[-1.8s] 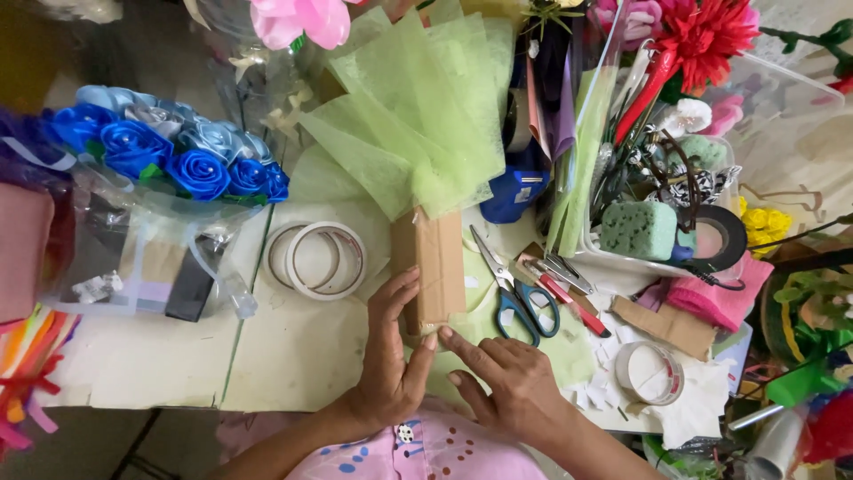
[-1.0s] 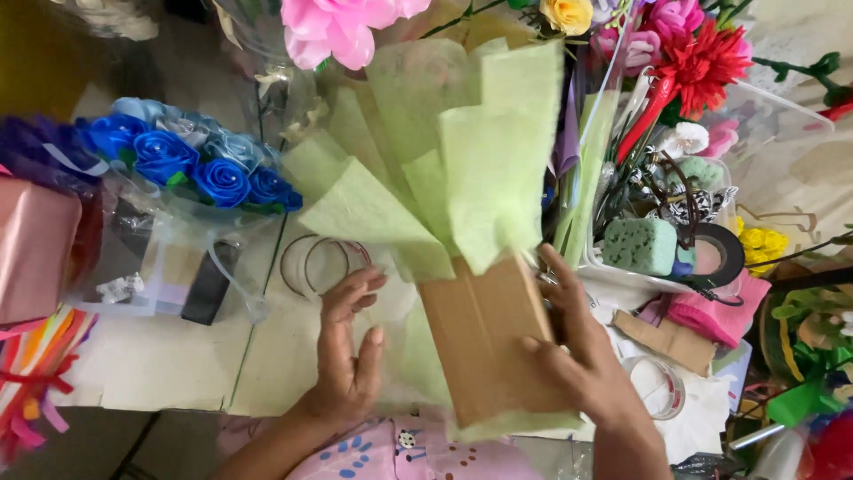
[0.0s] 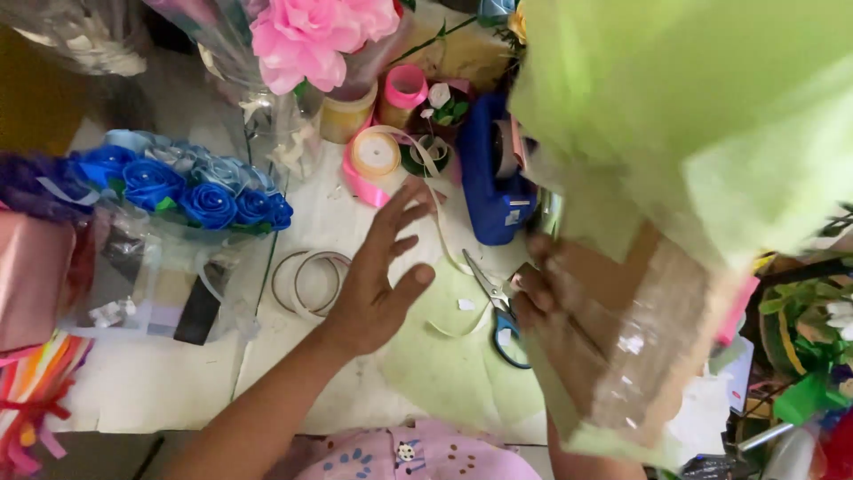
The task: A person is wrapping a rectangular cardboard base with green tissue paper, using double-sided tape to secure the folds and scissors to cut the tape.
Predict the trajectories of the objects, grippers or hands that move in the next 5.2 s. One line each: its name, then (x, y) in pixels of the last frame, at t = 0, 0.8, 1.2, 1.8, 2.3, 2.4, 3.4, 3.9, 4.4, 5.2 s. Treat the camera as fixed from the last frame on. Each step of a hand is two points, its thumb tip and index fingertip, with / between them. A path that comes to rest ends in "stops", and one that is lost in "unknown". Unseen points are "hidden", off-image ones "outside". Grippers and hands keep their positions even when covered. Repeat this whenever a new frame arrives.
cardboard base with green tissue paper: (666, 213) (444, 218) (421, 214) (410, 214) stops
left hand: (433, 264)/(410, 182) (411, 243)/(386, 191) (408, 248)/(368, 204) (417, 368)/(413, 336) (412, 357)/(409, 356) (412, 357)/(409, 358) (406, 369)/(393, 358) (402, 366)/(386, 343) (406, 364)/(386, 344) (389, 368)/(381, 367)
right hand: (575, 259)/(541, 218) (447, 244)/(424, 257) (465, 285)/(455, 261) (443, 356)/(439, 346) (434, 344)/(430, 346) (435, 342)/(431, 349) (451, 356)/(440, 358) (439, 358)/(425, 363) (438, 362)/(426, 366) (438, 367)/(427, 355)

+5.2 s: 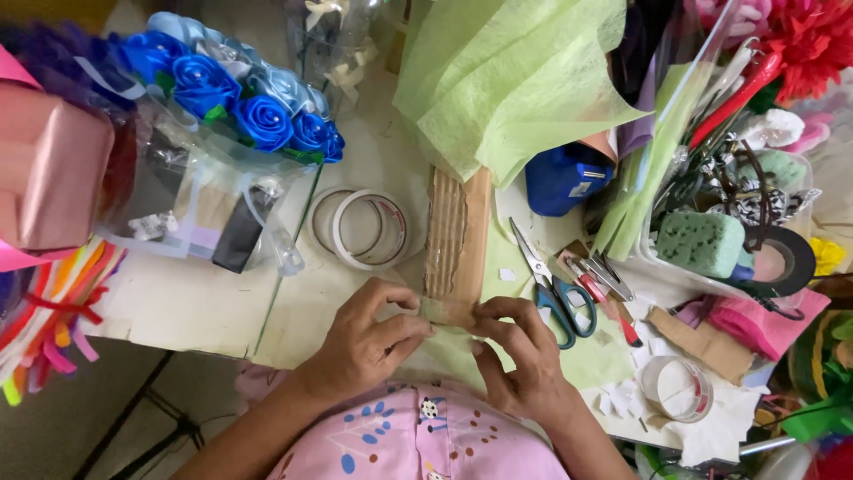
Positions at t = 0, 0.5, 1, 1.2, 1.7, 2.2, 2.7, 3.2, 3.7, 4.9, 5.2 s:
white double-sided tape roll: (369, 229) (369, 229) (369, 229) (366, 225) (366, 232) (409, 261) (375, 287) (396, 289) (388, 283) (379, 264) (380, 271)
blue-handled scissors: (548, 280) (548, 280) (548, 280) (548, 280) (548, 280) (548, 280) (548, 280) (548, 280) (548, 280) (567, 291) (592, 298)
left hand: (430, 330)/(425, 327) (424, 337)/(426, 331) (369, 282)/(371, 263) (390, 276)/(391, 251) (391, 270)/(374, 260) (415, 319)/(405, 296) (387, 319)/(363, 244) (406, 310)/(400, 238) (392, 319)/(387, 252) (389, 280)/(388, 212) (390, 290)/(398, 221)
right hand: (484, 338)/(477, 324) (497, 327)/(501, 305) (532, 316)/(529, 303) (545, 317)/(541, 308) (549, 316)/(544, 307) (508, 257)/(479, 237) (449, 237)/(454, 257) (434, 236)/(435, 252) (443, 272)/(452, 197) (589, 326)/(598, 308) (619, 335)/(624, 313)

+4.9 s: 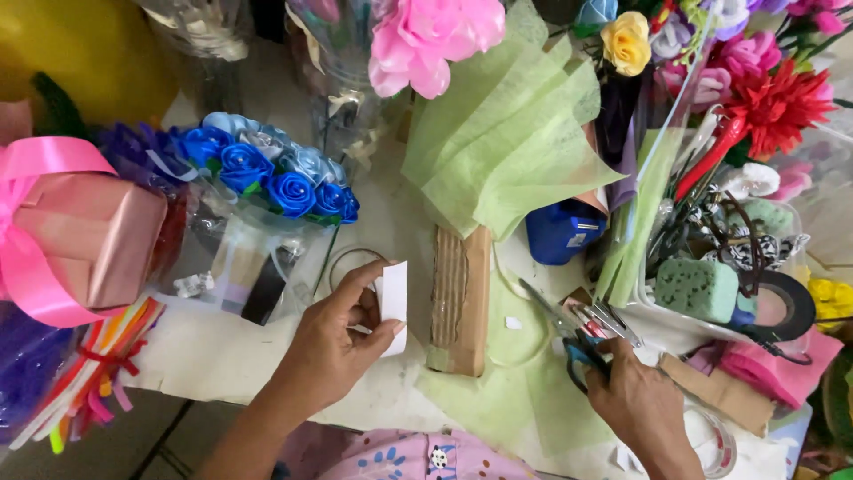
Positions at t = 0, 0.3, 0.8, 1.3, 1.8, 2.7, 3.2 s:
white double-sided tape roll: (388, 312) (389, 319) (394, 332) (392, 353) (394, 358) (391, 359) (378, 317)
blue-handled scissors: (570, 336) (596, 342) (576, 345) (508, 335) (497, 339) (501, 339) (482, 305)
left hand: (397, 327)/(396, 265) (398, 336)/(405, 273) (397, 348)/(408, 284) (392, 371)/(412, 306) (394, 375)/(416, 311) (396, 369)/(414, 300) (385, 327)/(394, 262)
right hand: (595, 370)/(603, 352) (626, 380)/(630, 357) (589, 398)/(614, 370) (532, 378)/(543, 349) (534, 365)/(521, 354) (526, 366)/(536, 366) (501, 335)/(519, 330)

